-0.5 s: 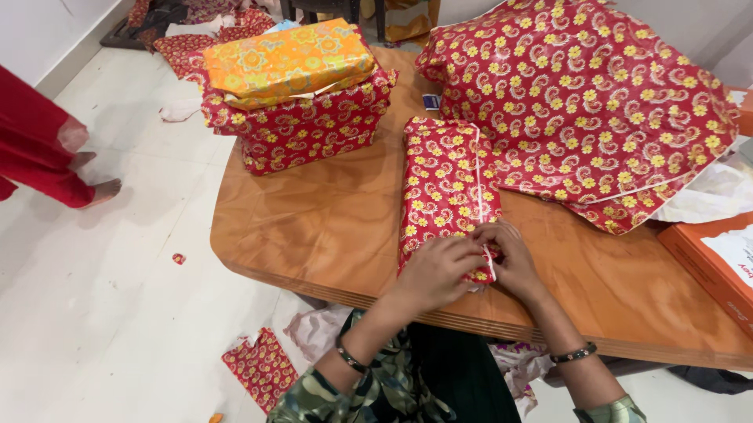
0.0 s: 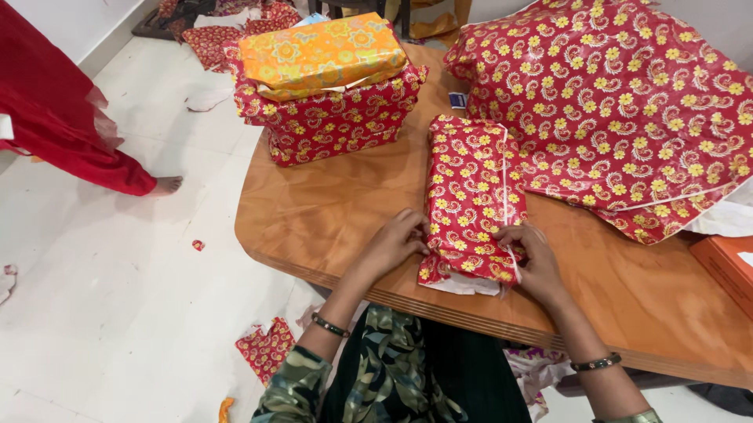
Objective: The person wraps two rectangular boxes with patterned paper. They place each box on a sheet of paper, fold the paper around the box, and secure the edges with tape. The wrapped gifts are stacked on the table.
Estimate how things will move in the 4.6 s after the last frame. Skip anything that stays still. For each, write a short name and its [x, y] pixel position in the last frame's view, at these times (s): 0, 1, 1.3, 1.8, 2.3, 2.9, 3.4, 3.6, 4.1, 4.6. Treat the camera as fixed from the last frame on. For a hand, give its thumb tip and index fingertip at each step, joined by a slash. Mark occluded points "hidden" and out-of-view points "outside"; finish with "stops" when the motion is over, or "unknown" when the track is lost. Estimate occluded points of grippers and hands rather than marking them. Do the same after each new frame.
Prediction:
left hand: [424, 244]/[430, 228] [442, 253]/[450, 248] [440, 260]/[452, 250] [434, 260]/[444, 254] [434, 258]/[441, 250] [438, 266]/[446, 263] [441, 274]/[442, 267] [446, 269]/[445, 261] [447, 260]/[446, 253] [449, 264]/[448, 252]
right hand: [494, 258]/[505, 243] [503, 260]/[499, 255] [507, 262]/[497, 254] [503, 269]/[491, 258] [502, 270]/[489, 257] [508, 283]/[491, 261] [514, 288]/[495, 262] [517, 290]/[502, 262] [509, 292]/[507, 260] [504, 267]/[508, 260]

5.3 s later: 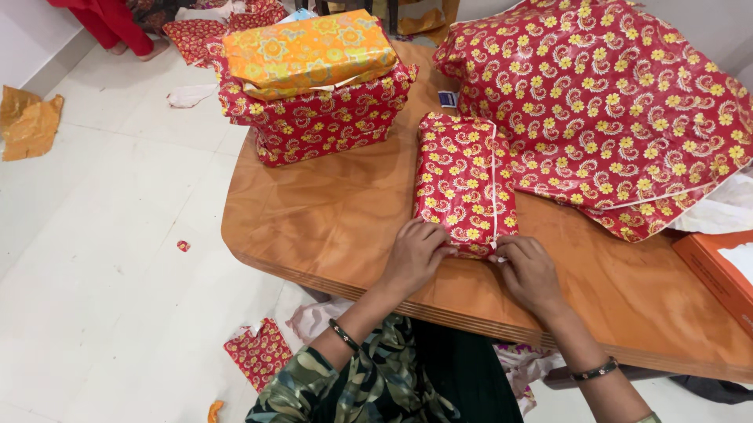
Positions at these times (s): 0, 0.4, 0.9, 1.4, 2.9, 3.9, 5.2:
box wrapped in red floral paper: [465, 186] [465, 185] [465, 184] [463, 182] [463, 183] [465, 187] [490, 150]
left hand: [453, 250]/[445, 239] [452, 242]/[446, 237] [459, 240]/[451, 233] [459, 239]/[450, 232] [459, 244]/[441, 191] [462, 245]/[435, 196] [461, 244]/[412, 179]
right hand: [494, 259]/[500, 254] [493, 261]/[500, 254] [491, 250]/[508, 236] [478, 262]/[489, 225] [477, 244]/[489, 225] [500, 248]/[509, 243] [495, 248]/[517, 200]

